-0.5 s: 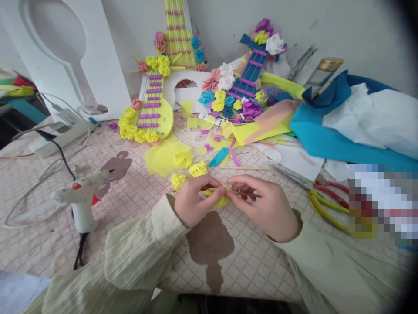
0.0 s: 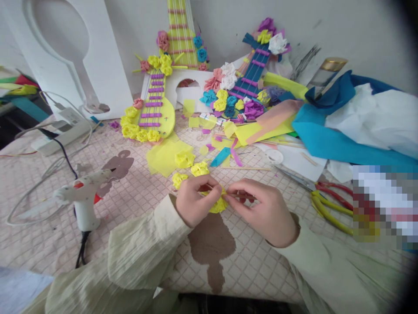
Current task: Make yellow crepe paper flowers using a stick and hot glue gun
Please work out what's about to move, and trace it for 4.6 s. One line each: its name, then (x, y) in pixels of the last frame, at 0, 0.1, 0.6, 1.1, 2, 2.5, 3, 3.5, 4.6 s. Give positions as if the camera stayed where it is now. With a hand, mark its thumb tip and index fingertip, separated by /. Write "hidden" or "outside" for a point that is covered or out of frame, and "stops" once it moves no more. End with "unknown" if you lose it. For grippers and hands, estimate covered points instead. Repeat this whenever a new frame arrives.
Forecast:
yellow crepe paper flower: (218, 202) (218, 202) (221, 196) (221, 189) (218, 204) (222, 188) (221, 186) stops
thin wooden stick: (244, 196) (244, 196) (248, 194) (251, 194) (245, 198) (251, 193) (252, 192) (251, 192) (251, 185)
left hand: (221, 187)/(221, 195) (220, 187)/(221, 195) (222, 182)/(221, 192) (230, 194)/(227, 188) (220, 189)/(219, 197) (226, 187)/(223, 187) (230, 196)/(222, 188) (227, 193)/(222, 188) (216, 189)/(213, 170)
right hand: (229, 196)/(229, 197) (230, 196)/(229, 198) (234, 193)/(234, 195) (232, 193)/(237, 193) (228, 200)/(228, 202) (231, 193)/(234, 193) (234, 191)/(235, 190) (234, 191)/(234, 191) (237, 183)/(234, 182)

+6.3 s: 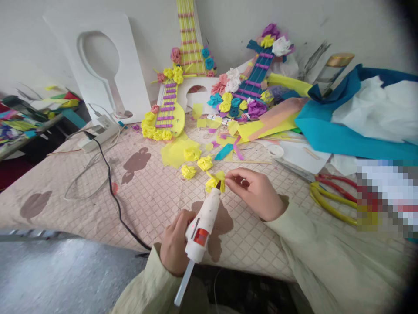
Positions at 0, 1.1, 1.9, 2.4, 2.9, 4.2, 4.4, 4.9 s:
yellow crepe paper flower: (216, 182) (215, 183) (219, 181) (221, 179) (221, 180) (223, 177) stops
thin wooden stick: (240, 181) (240, 181) (242, 180) (245, 176) stops
white hot glue gun: (202, 227) (203, 225) (139, 194) (113, 181) stops
right hand: (228, 181)/(225, 180) (228, 182)/(224, 181) (231, 179)/(228, 180) (234, 177)/(231, 176) stops

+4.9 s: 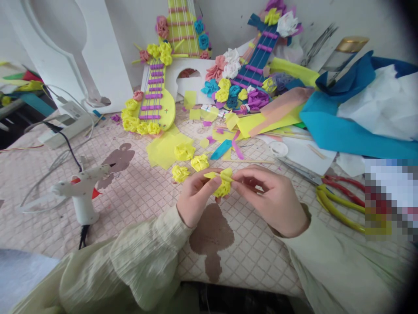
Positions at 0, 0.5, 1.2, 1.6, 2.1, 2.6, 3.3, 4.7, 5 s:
yellow crepe paper flower: (222, 183) (221, 183) (220, 184) (219, 182) (214, 178) (201, 166) (224, 188) (233, 196) (230, 194)
thin wooden stick: (251, 185) (251, 187) (250, 188) (250, 188) (249, 186) (259, 173) (253, 182) (264, 188) (259, 187)
left hand: (221, 179)/(228, 173) (219, 174)/(228, 172) (218, 176)/(229, 174) (229, 181)/(228, 175) (222, 174)/(221, 172) (207, 164)/(208, 161) (233, 194)/(227, 185) (241, 205)/(237, 195) (239, 200)/(231, 193)
right hand: (235, 184)/(233, 182) (235, 186)/(233, 185) (233, 186)/(232, 187) (231, 186)/(231, 187) (231, 185)/(233, 183) (245, 173)/(245, 172) (237, 183)/(239, 188) (241, 190)/(244, 198) (238, 188)/(243, 196)

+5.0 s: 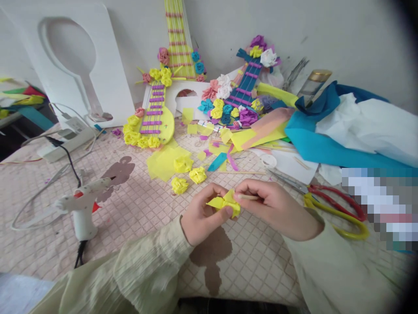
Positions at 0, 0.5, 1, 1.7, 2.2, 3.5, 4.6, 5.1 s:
yellow crepe paper flower: (227, 204) (226, 209) (216, 189) (220, 199) (221, 202) (220, 200) (223, 203) (225, 202)
thin wooden stick: (252, 197) (250, 199) (251, 182) (245, 191) (244, 192) (246, 196) (246, 197) (249, 196)
left hand: (235, 210)/(228, 203) (239, 216)/(229, 210) (225, 192)/(222, 187) (226, 194)/(228, 193) (226, 193)/(228, 193) (225, 199)/(228, 198) (225, 199)/(227, 201) (223, 197)/(227, 194)
right hand: (234, 198)/(238, 205) (231, 200)/(235, 207) (244, 186)/(231, 180) (236, 193)/(226, 189) (237, 194)/(224, 191) (232, 197)/(229, 197) (233, 199)/(230, 205) (234, 197)/(231, 203)

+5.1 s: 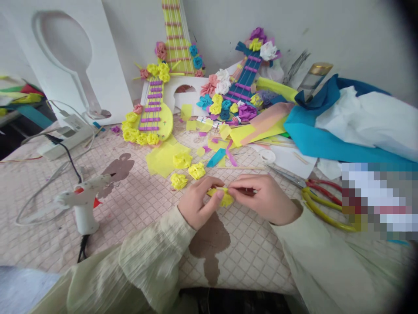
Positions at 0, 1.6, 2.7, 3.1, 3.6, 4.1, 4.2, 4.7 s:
white hot glue gun: (84, 197) (190, 254) (204, 250) (204, 249) (203, 249) (203, 248) (203, 247) (162, 241)
left hand: (221, 191)/(225, 189) (188, 246)/(185, 239) (195, 242)/(196, 237) (196, 244)/(197, 238) (196, 244)/(197, 239) (197, 243)/(196, 237) (199, 244)/(197, 237) (171, 237)/(171, 225)

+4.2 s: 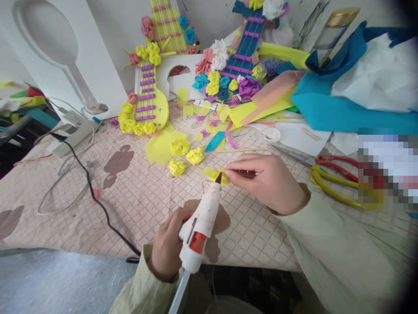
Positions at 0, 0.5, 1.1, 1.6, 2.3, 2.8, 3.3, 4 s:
white hot glue gun: (199, 229) (159, 224) (85, 182) stops
left hand: (197, 226)/(195, 220) (170, 221)/(170, 210) (103, 188)/(100, 201) (120, 211)/(117, 201) unknown

